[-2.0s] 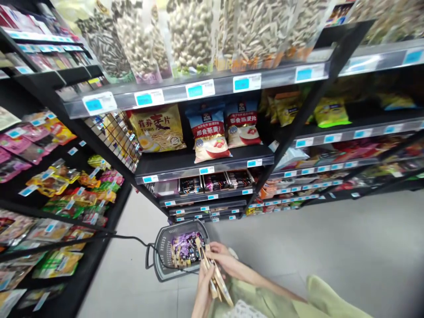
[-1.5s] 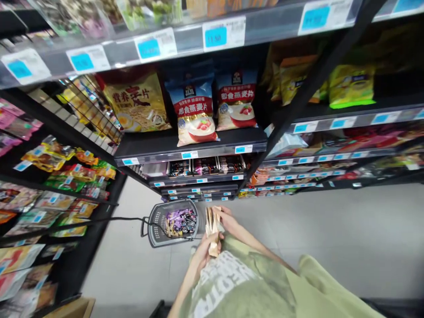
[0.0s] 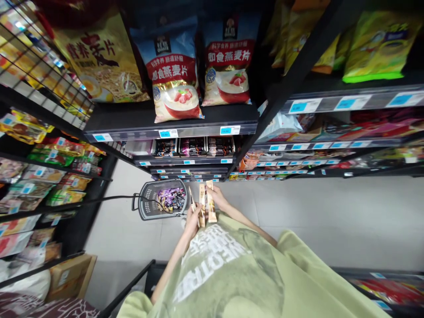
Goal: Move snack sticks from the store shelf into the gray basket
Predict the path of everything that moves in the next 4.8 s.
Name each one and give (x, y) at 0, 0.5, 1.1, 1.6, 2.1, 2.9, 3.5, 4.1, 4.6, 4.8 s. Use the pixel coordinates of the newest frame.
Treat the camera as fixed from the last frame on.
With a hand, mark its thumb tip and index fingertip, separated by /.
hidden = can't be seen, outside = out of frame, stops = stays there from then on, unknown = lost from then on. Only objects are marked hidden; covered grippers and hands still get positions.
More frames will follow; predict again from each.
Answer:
bunch of beige snack sticks: (205, 205) (204, 204) (212, 198) (203, 203) (203, 202) (203, 202) (202, 202) (201, 201) (200, 202) (196, 204)
left hand: (203, 203)/(200, 206) (204, 204)/(199, 203) (197, 202)/(198, 197) (204, 208)/(205, 206) (201, 206)/(203, 206) (205, 206)/(205, 202) (204, 206)/(200, 201) (204, 209)/(202, 204) stops
right hand: (205, 186)/(204, 189) (199, 196)/(198, 195) (205, 185)/(209, 190) (197, 199)/(200, 196) (198, 196)/(201, 194) (202, 196)/(203, 197) (201, 194)/(201, 194) (206, 188)/(204, 193) (201, 195)/(201, 194) (200, 196)/(200, 192)

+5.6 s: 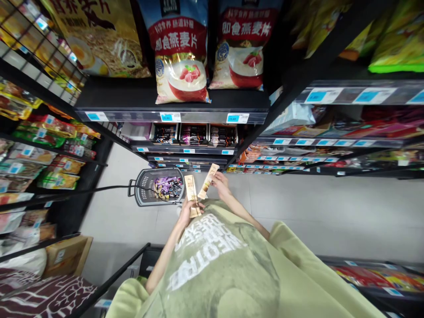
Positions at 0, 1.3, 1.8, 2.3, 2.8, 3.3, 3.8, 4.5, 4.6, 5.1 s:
bunch of beige snack sticks: (193, 195) (197, 190) (198, 192) (193, 190) (193, 190) (196, 190) (198, 192) (201, 193) (204, 192) (211, 191)
right hand: (210, 175)/(211, 174) (198, 186)/(197, 185) (200, 185)/(198, 182) (203, 180)/(203, 180) (204, 179)/(205, 178) (203, 178)/(204, 178) (202, 184)/(200, 179) (200, 195)/(198, 191) (200, 198)/(199, 194) (206, 190)/(208, 189)

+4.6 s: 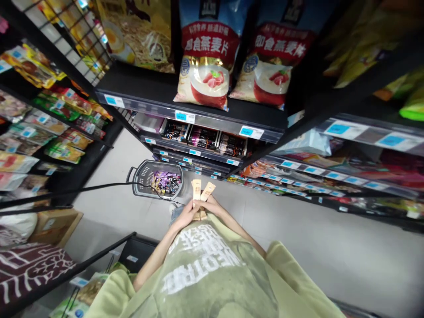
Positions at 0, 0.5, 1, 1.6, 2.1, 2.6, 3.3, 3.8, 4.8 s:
bunch of beige snack sticks: (201, 197) (208, 197) (223, 195) (207, 260) (181, 256) (192, 251) (213, 233) (211, 224) (175, 224)
beige snack stick: hidden hidden hidden hidden hidden hidden hidden (227, 223) (190, 218)
left hand: (200, 205)/(202, 198) (203, 209)/(201, 201) (185, 197)/(190, 194) (173, 239)/(176, 232) (173, 254)/(182, 248) (203, 257)/(205, 252) (218, 225)/(217, 219) (219, 222)/(219, 218) (177, 226)/(179, 227)
right hand: (195, 202)/(196, 197) (203, 195)/(205, 194) (206, 190)/(215, 190) (173, 263)/(186, 260) (169, 278)/(175, 267) (189, 272)/(192, 269) (217, 237)/(214, 234) (226, 222)/(224, 224) (192, 228)/(185, 215)

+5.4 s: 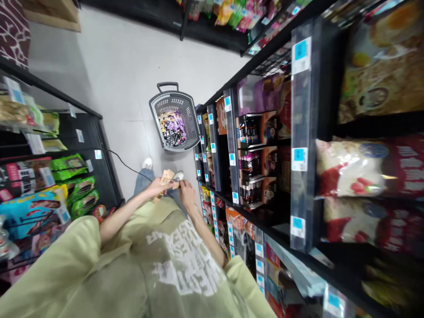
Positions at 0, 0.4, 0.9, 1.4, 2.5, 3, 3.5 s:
bunch of beige snack sticks: (165, 180) (177, 193) (159, 196) (164, 200) (165, 199) (167, 196) (167, 194)
beige snack stick: (182, 183) (199, 180) (209, 159) (212, 161) (211, 161) (211, 159) hidden
left hand: (176, 186)/(174, 184) (185, 191)/(183, 194) (167, 198)/(165, 200) (169, 201)/(168, 202) (172, 199)/(169, 203) (174, 196)/(170, 200) (174, 196)/(171, 198)
right hand: (181, 189)/(178, 186) (199, 183)/(196, 179) (207, 165)/(205, 163) (210, 167)/(209, 165) (212, 162)/(214, 163) (211, 160)/(212, 161) unknown

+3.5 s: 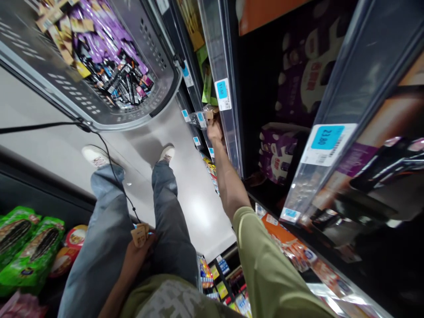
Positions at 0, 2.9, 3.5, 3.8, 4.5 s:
bunch of beige snack sticks: (140, 235) (138, 221) (127, 201) (139, 179) (143, 194)
left hand: (155, 235)/(152, 233) (149, 220)/(146, 213) (140, 204)/(138, 198) (136, 200)/(139, 192) (142, 205)/(144, 199)

